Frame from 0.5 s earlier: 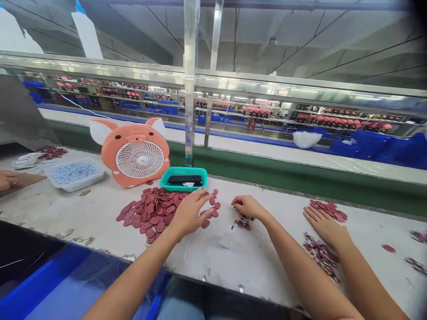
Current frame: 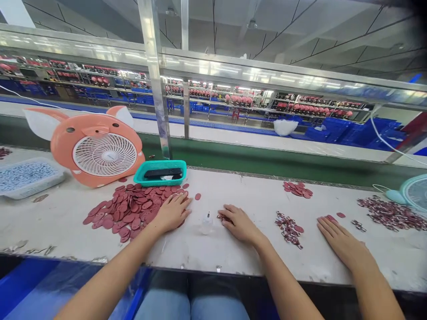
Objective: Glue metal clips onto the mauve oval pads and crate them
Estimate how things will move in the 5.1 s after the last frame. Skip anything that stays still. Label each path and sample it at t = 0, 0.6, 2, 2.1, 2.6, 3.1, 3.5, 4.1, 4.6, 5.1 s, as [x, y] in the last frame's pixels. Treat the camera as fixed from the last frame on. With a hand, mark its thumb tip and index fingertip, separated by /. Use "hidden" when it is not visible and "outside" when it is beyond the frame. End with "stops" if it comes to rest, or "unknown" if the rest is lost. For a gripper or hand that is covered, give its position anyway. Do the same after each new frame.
translucent glue bottle: [207, 226] [207, 226] [207, 226] [207, 226] [207, 226] [207, 226] [208, 224] [233, 257] [234, 291] [232, 292]
mauve oval pad: hidden hidden hidden [179, 218] [187, 254] [194, 302] [174, 282] [168, 284] [175, 285] [175, 286]
small bunch of metal clips: hidden hidden hidden [198, 168] [224, 201] stops
left hand: [191, 212]/[193, 200] [200, 207]/[200, 202] unknown
right hand: [223, 224]/[220, 214] [212, 238]/[213, 212] [184, 164]/[185, 162] [192, 169]/[193, 168] [200, 244]/[201, 237] [198, 273]/[195, 273] [204, 228]/[208, 219] [223, 261]/[222, 247] [225, 296]/[218, 270] [226, 295]/[218, 270]

